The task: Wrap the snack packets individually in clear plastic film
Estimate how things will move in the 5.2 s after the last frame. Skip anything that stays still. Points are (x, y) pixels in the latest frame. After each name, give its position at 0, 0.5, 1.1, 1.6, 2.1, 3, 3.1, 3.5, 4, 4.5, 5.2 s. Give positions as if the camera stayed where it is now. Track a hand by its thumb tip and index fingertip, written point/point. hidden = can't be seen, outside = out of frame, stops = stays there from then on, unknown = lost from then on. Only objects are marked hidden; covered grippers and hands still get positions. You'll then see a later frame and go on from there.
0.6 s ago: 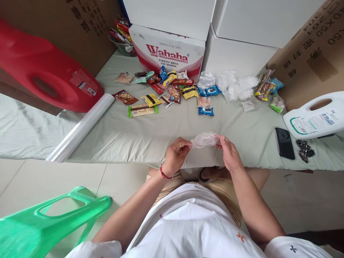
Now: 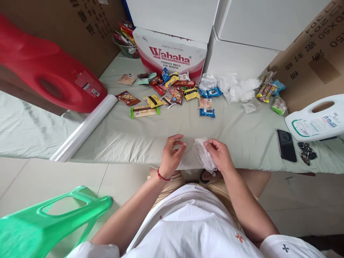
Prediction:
clear plastic film sheet: (205, 154) (200, 150) (202, 144) (200, 145) (174, 129) (175, 143) (178, 145) (186, 139) (195, 133) (191, 136) (197, 139)
left hand: (187, 144)/(185, 140) (188, 144)/(184, 148) (174, 136)/(169, 140) (177, 136)/(171, 139) (148, 122)/(144, 129) (139, 156)/(132, 153) (136, 154)/(122, 147) (178, 137)/(173, 138) (188, 143)/(186, 152) (156, 138)/(159, 146) (177, 132)/(178, 124)
right hand: (204, 143)/(204, 149) (215, 141)/(216, 143) (232, 140)/(233, 143) (234, 132)/(229, 135) (192, 117)/(190, 117) (202, 155)/(197, 154) (204, 157)/(198, 155) (208, 154)/(201, 153) (210, 135)/(205, 133) (215, 129)/(214, 137) (223, 133)/(222, 136)

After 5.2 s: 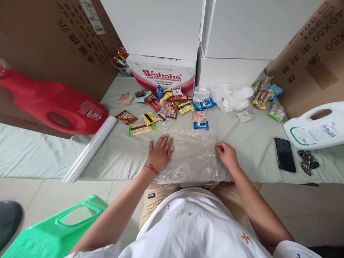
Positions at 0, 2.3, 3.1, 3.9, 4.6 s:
blue cookie packet: (205, 104) hidden (183, 152) stops

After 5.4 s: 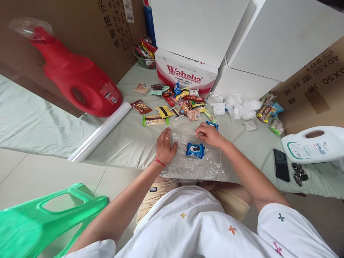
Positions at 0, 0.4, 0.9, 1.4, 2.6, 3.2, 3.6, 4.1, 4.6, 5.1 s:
clear plastic film sheet: (195, 153) (192, 159) (196, 162) (205, 162) (196, 159) (191, 158) (187, 155) (187, 154) (183, 150) (186, 149)
left hand: (176, 142)/(172, 129) (168, 141)/(165, 131) (195, 154)/(204, 151) (191, 157)/(200, 156) (190, 157)/(197, 158) (193, 174)/(192, 153) (182, 160)/(184, 160) (187, 160)/(182, 156) (170, 146)/(167, 146) (175, 144)/(173, 148)
right hand: (197, 135)/(195, 136) (197, 156)/(192, 156) (196, 162)/(195, 162) (223, 163)/(219, 159) (205, 149)/(201, 150) (192, 143)/(192, 144) (193, 143)/(193, 145) stops

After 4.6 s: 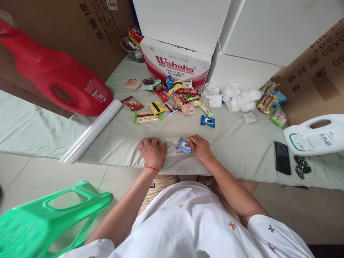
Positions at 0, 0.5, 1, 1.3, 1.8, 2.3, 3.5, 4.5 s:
clear plastic film sheet: (177, 146) (180, 146) (193, 146) (201, 148) (200, 148) (201, 149) (192, 147) (193, 148)
blue cookie packet: (184, 146) (184, 146) (193, 148) (197, 148) (199, 148) (199, 150) (197, 145) (196, 147)
left hand: (164, 143)/(161, 143) (168, 141)/(166, 145) (188, 142)/(194, 143) (188, 143)/(194, 143) (190, 144)/(193, 143) (192, 147)/(194, 143) (180, 144)/(181, 140) (184, 135)/(189, 139)
right hand: (188, 140)/(187, 142) (189, 140)/(187, 142) (191, 142)/(190, 144) (205, 136)/(204, 135) (204, 151)/(204, 153) (207, 144)/(208, 141) (182, 160)/(182, 148) (196, 149)/(192, 139)

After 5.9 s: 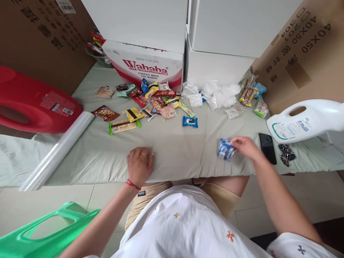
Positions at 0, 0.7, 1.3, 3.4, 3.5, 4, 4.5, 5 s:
clear plastic film sheet: (226, 149) (266, 84) stops
blue cookie packet: (226, 149) (266, 84) stops
clear plastic film sheet: (234, 112) (231, 112) (208, 141) (193, 164) (192, 161) (191, 157) (183, 156) (182, 155)
left hand: (153, 153)/(152, 150) (144, 159)/(147, 154) (156, 158)/(157, 159) (187, 155)/(182, 161) (183, 152)/(180, 159) (162, 141)/(159, 147) unknown
right hand: (227, 141)/(230, 142) (226, 114)/(231, 110) (203, 150)/(208, 152) (205, 157)/(202, 160) (208, 158)/(204, 160) (228, 168)/(224, 168) (198, 153)/(189, 147) (205, 174)/(199, 173)

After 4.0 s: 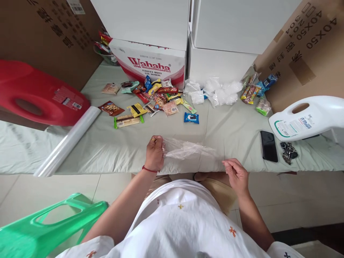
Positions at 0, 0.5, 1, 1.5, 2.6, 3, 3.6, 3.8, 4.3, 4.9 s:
clear plastic film sheet: (191, 150) (184, 150) (183, 149) (183, 153) (185, 154) (183, 152) (176, 153) (175, 150) (184, 148) (181, 144)
right hand: (228, 163)/(223, 163) (198, 147)/(190, 141) (205, 168)/(199, 167) (197, 155)/(200, 148) (209, 149)/(210, 151) (211, 148)/(211, 145) (187, 129)/(190, 131) (195, 123)/(197, 125) (204, 119)/(204, 121) (171, 170)/(164, 171)

